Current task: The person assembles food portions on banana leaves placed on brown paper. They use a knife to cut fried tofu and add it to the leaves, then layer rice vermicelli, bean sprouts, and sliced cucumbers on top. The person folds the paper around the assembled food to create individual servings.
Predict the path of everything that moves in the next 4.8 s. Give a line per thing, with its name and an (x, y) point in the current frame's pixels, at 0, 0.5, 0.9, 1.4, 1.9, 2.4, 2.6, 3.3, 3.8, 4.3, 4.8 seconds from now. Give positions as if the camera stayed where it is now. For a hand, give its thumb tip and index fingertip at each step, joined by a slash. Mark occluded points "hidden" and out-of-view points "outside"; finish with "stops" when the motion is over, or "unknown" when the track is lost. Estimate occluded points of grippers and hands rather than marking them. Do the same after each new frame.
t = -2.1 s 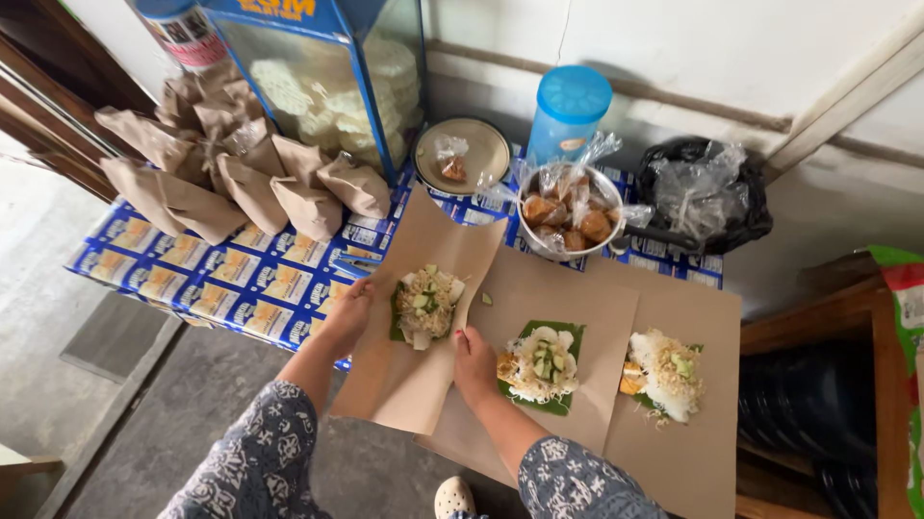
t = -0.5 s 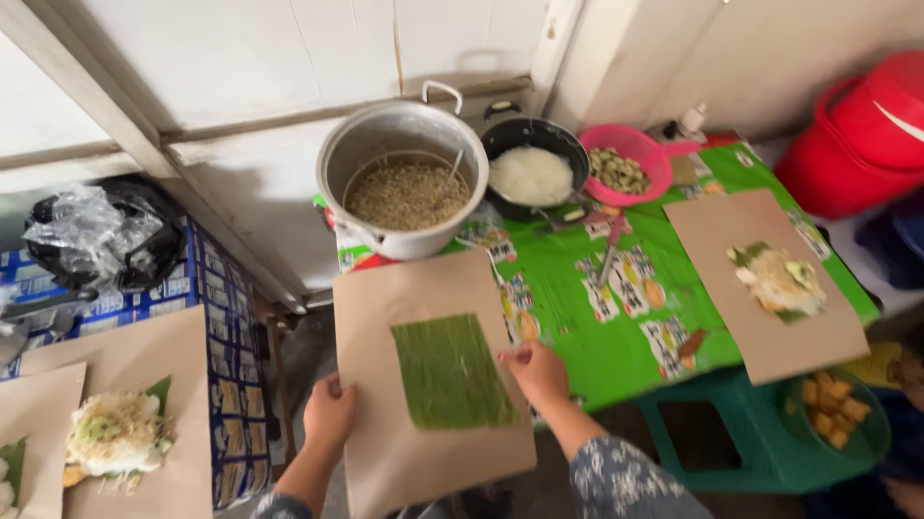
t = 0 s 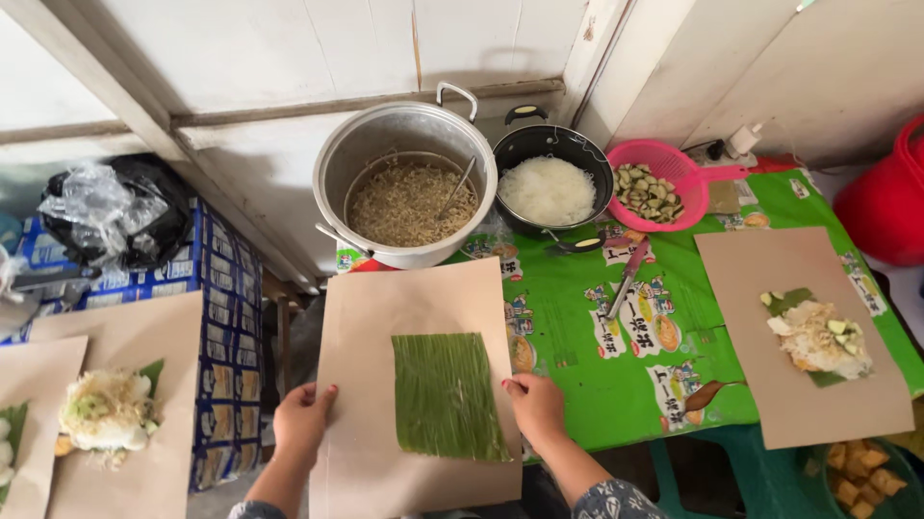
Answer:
brown paper with wide banana leaf: (429, 389) (516, 387) (521, 392) (521, 392) (521, 392) (533, 370) (546, 375) (551, 385) (551, 385) (567, 368) (678, 365)
brown paper with tapered banana leaf: hidden (390, 388) (392, 387) (391, 389) (386, 384) (394, 390) (383, 396) (398, 395) (429, 395) stops
pink-handled knife: (627, 280) (627, 280) (635, 287) (636, 293) (614, 247) stops
left hand: (334, 388)/(324, 389) (334, 384)/(298, 373) (449, 422)/(427, 394) (442, 425)/(423, 400) (437, 443)/(415, 425) (355, 438)/(334, 424) (310, 424)/(278, 420) (312, 417)/(301, 420) (385, 414)/(342, 405) (385, 414)/(367, 403) (381, 420)/(368, 415)
right hand: (506, 383)/(511, 385) (580, 373)/(587, 382) (607, 312)/(626, 319) (652, 320)/(657, 313) (589, 289)/(609, 283) (578, 333)/(607, 327) (543, 344)/(554, 336) (451, 422)/(452, 401) (471, 410)/(484, 384) (608, 365)/(631, 365) (731, 366)/(760, 367)

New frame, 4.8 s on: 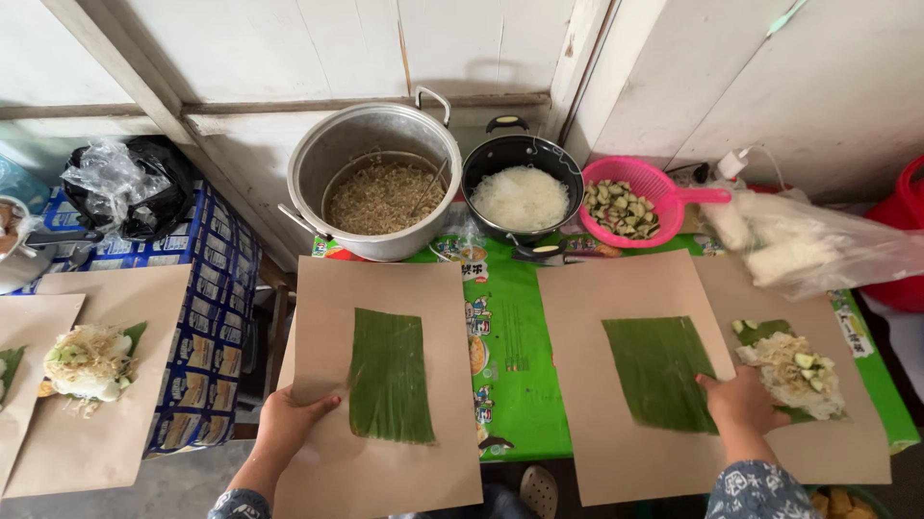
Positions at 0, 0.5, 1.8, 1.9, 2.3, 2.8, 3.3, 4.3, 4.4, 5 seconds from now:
brown paper with tapered banana leaf: (387, 378) (384, 386) (517, 356) stops
clear plastic bag of rice cakes: (801, 245) (801, 245) (801, 245) (801, 245) (801, 245) (801, 245) (783, 238) (772, 248) (766, 248) (780, 244)
left hand: (336, 400)/(327, 396) (333, 409)/(329, 409) (411, 388)/(406, 374) (436, 376)/(435, 358) (598, 351)/(580, 358) (614, 346)/(604, 322) (765, 261)/(747, 269) (729, 281)/(704, 263) (721, 282)/(702, 266) (773, 273)/(798, 253)
right hand: (697, 379)/(727, 383) (468, 377)/(480, 374) (607, 371)/(619, 372) (629, 375)/(635, 375) (733, 388)/(728, 396) (600, 286)/(610, 284) (829, 256)/(833, 249) (829, 209)/(800, 217) (812, 231)/(781, 223) (819, 289)/(804, 239)

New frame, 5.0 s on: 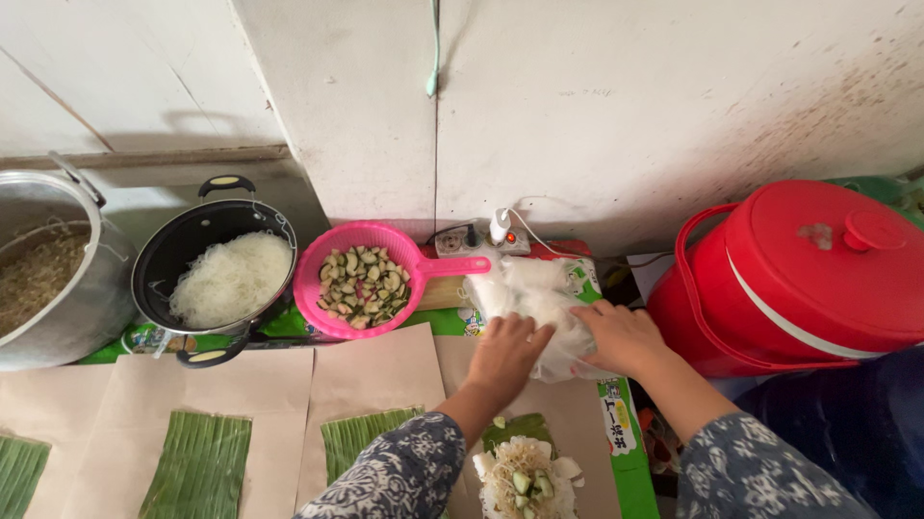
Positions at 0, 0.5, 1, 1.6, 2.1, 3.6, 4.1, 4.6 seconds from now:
small steel knife: hidden hidden hidden hidden hidden (400, 398) (312, 428) outside
plastic-wrapped white rice cake: hidden hidden (560, 302) (416, 336) outside outside outside outside
left hand: (525, 355)/(549, 332) (502, 355)/(509, 340) (416, 413)/(390, 377) (389, 429)/(307, 342) outside/(249, 500) (151, 498)/(230, 480) (74, 505)/(197, 485) (16, 474)/(136, 465)
right hand: (578, 370)/(574, 308) (545, 342)/(547, 319) (558, 323)/(574, 292) (400, 361)/(427, 303) (364, 401)/(380, 393) (394, 435)/(415, 433) (316, 496)/(327, 491) outside

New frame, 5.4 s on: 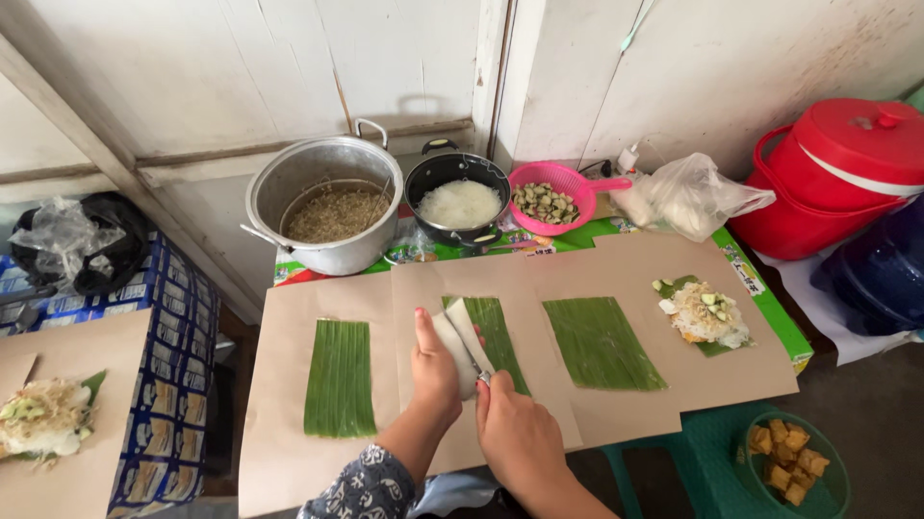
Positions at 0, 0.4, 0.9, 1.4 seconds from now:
small steel knife: (468, 350) (485, 384) (485, 406) (464, 350)
plastic-wrapped white rice cake: (462, 347) (464, 349) (449, 363) (452, 354)
left hand: (417, 312)/(466, 323) (408, 318)/(461, 314) (395, 339)/(445, 335) (409, 324)/(466, 336)
right hand: (480, 387)/(498, 401) (496, 416)/(515, 426) (504, 432)/(521, 450) (481, 390)/(499, 407)

